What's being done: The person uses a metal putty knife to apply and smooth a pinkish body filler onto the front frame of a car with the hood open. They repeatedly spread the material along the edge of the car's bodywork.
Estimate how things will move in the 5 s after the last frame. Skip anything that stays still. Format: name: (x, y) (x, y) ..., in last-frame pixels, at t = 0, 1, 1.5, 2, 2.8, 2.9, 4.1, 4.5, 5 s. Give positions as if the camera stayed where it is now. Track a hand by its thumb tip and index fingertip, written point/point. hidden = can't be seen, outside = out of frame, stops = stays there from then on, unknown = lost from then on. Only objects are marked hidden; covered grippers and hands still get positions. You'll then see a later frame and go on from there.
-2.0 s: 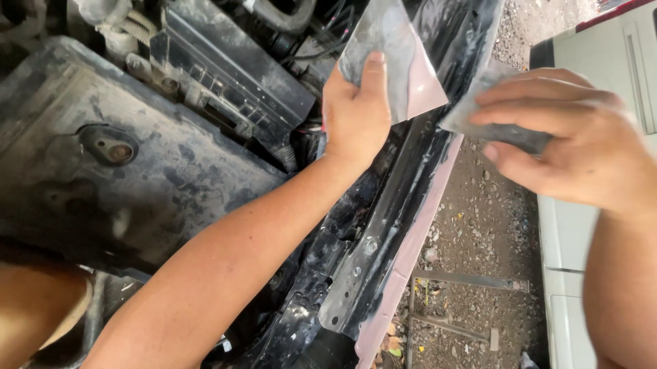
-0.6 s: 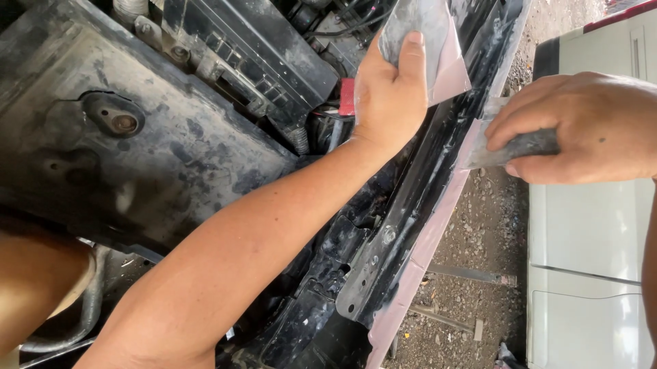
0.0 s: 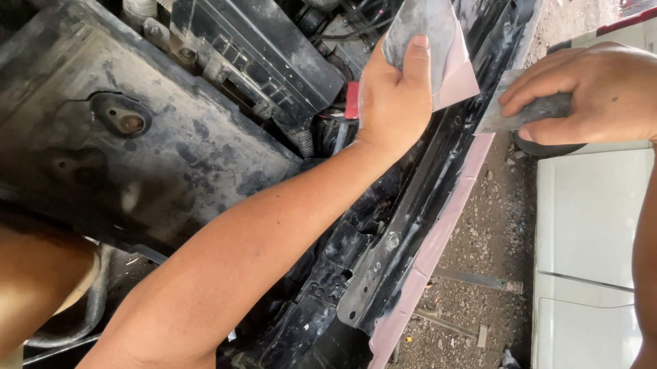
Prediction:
wide metal scraper with pink filler: (433, 48) (439, 51) (450, 47) (436, 41) (430, 48) (430, 48) (439, 52) (443, 43) (434, 58)
small metal putty knife: (521, 106) (534, 104) (554, 91) (594, 67) (544, 77) (559, 74) (550, 63) (504, 106) (594, 34)
left hand: (421, 38)/(426, 30) (427, 39)/(432, 31) (436, 45)/(444, 45) (421, 39)/(432, 29) (419, 42)/(424, 40) (420, 43)/(425, 40) (427, 49)/(440, 48) (433, 48)/(442, 42) (421, 58)/(423, 44)
right hand: (529, 135)/(516, 112) (541, 133)/(530, 113) (526, 130)/(534, 95) (585, 100)/(589, 66) (557, 104)/(541, 80) (573, 97)/(553, 74) (549, 98)/(542, 58) (491, 145)/(488, 108) (602, 63)/(586, 43)

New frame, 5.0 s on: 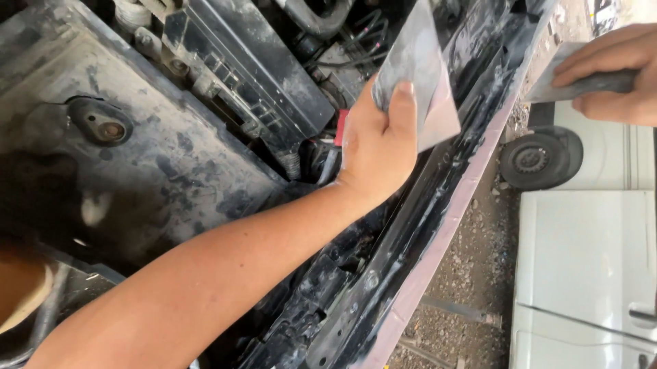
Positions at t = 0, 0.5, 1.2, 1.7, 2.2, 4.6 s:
wide metal scraper with pink filler: (420, 85) (417, 80) (418, 81) (418, 81) (412, 68) (420, 84)
small metal putty knife: (575, 75) (528, 83) (563, 53) (546, 65) hidden hidden
left hand: (407, 85)/(410, 70) (407, 79)/(411, 68) (410, 81)/(413, 69) (412, 81)/(417, 72) (400, 67)/(416, 67) (410, 87)/(415, 74)
right hand: (581, 103)/(567, 82) (526, 116)/(524, 91) (560, 82)/(551, 58) (549, 89)/(541, 72) unknown

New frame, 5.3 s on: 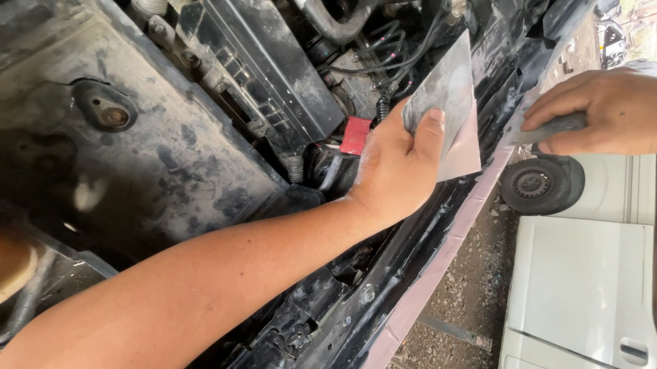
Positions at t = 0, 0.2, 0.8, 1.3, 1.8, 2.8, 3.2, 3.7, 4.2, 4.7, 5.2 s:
wide metal scraper with pink filler: (448, 113) (450, 112) (478, 84) (451, 100) (450, 98) (454, 104) (452, 105) (452, 102) (456, 105) (523, 114) (519, 42)
small metal putty knife: (542, 124) (574, 130) (520, 161) (567, 109) (541, 120) (545, 147) (530, 159) (559, 158) (546, 179) (605, 161) (620, 120)
left hand: (438, 111)/(439, 97) (442, 109)/(443, 98) (467, 97)/(475, 93) (440, 103)/(443, 87) (441, 104)/(438, 89) (446, 110)/(445, 95) (444, 109)/(445, 101) (445, 107)/(444, 95) (446, 107)/(443, 88) (501, 90)/(516, 96) (496, 6)/(496, 16)
right hand: (546, 147)/(534, 125) (576, 154)/(560, 130) (501, 202)/(512, 165) (565, 136)/(559, 109) (549, 143)/(537, 123) (556, 171)/(544, 149) (535, 179)/(522, 158) (556, 192)/(544, 166) (541, 211)/(539, 184) (606, 219)/(628, 170) (599, 145)/(608, 113)

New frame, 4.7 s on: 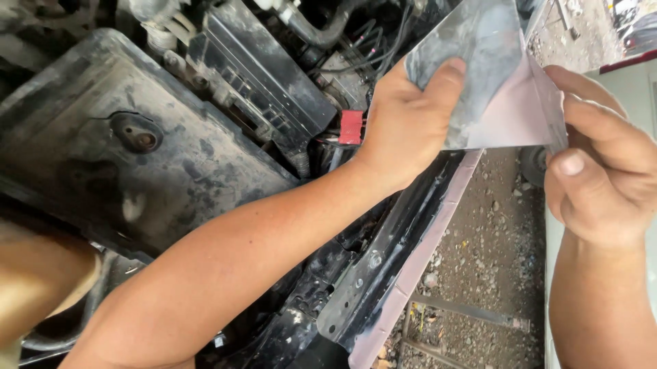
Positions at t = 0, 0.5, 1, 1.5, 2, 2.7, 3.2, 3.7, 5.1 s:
wide metal scraper with pink filler: (485, 82) (463, 19) (420, 53) (412, 71) (414, 73) (414, 71) (417, 68) (415, 70) (422, 72)
small metal putty knife: (550, 108) (586, 77) (537, 49) (554, 46) (533, 50) (517, 54) (507, 58) (500, 68) (486, 110)
left hand: (460, 64)/(476, 68) outside/(441, 0) (406, 47)/(412, 39) (401, 66)/(406, 56) (405, 69)/(405, 59) (405, 71)/(407, 64) (407, 70)/(405, 57) (405, 70)/(405, 58) (413, 72)/(414, 62)
right hand: (563, 161)/(568, 111) (570, 104)/(574, 73) (548, 59)/(550, 48) (551, 66)/(543, 53) (539, 64)/(529, 49) (537, 55)/(523, 48) (546, 53)/(509, 53) (544, 60)/(506, 63) (529, 120)/(484, 118)

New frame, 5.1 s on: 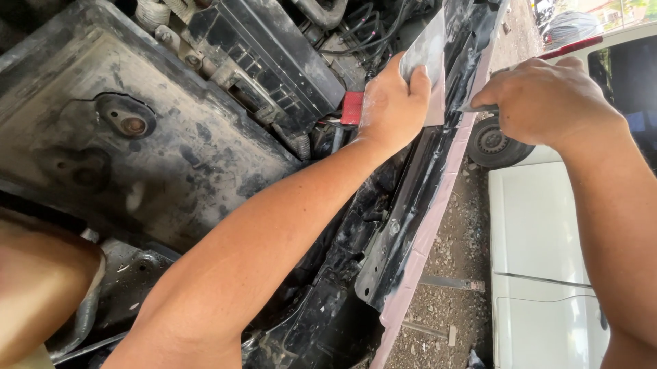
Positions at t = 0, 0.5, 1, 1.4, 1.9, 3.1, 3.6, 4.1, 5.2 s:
wide metal scraper with pink filler: (428, 67) (430, 69) (432, 69) (430, 69) (438, 77) (448, 124) (450, 129) (448, 124) (496, 189)
small metal putty knife: (480, 100) (475, 123) (474, 141) (472, 156) (472, 173) (475, 210) (471, 234) (468, 256) (573, 291)
left hand: (422, 66)/(419, 57) (424, 68)/(420, 57) (427, 68)/(423, 56) (426, 69)/(421, 54) (432, 66)/(428, 55) (442, 113)/(440, 104) (443, 118)/(439, 107) (441, 114)/(437, 101) (484, 172)/(492, 161)
right hand: (519, 108)/(478, 108) (519, 132)/(478, 127) (523, 145)/(477, 141) (519, 159)/(472, 153) (519, 185)/(469, 170) (531, 232)/(473, 210) (526, 256)/(468, 231) (523, 276)/(459, 246) (552, 284)/(584, 259)

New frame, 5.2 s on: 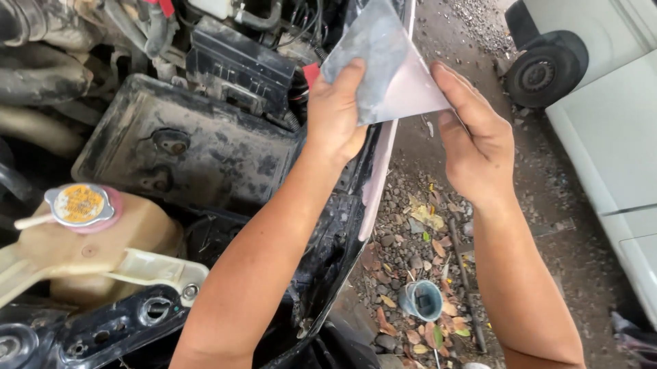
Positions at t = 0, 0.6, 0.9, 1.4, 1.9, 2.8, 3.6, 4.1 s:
wide metal scraper with pink filler: (382, 70) (364, 73) (361, 65) (355, 74) (362, 73) (364, 71) (323, 81) (328, 86)
small metal putty knife: (455, 111) (446, 27) (438, 38) (436, 112) (424, 163) (459, 159) (411, 171) (426, 104)
left hand: (360, 60)/(366, 49) (344, 62)/(346, 53) (344, 55)/(345, 46) (339, 64)/(342, 55) (345, 66)/(347, 59) (346, 65)/(348, 48) (303, 78)/(306, 68) (309, 81)/(313, 75)
right hand: (443, 116)/(438, 77) (447, 43)/(444, 16) (444, 55)/(432, 31) (452, 136)/(430, 114) (441, 189)/(412, 172) (458, 181)/(455, 159) (424, 192)/(401, 170) (438, 117)/(420, 101)

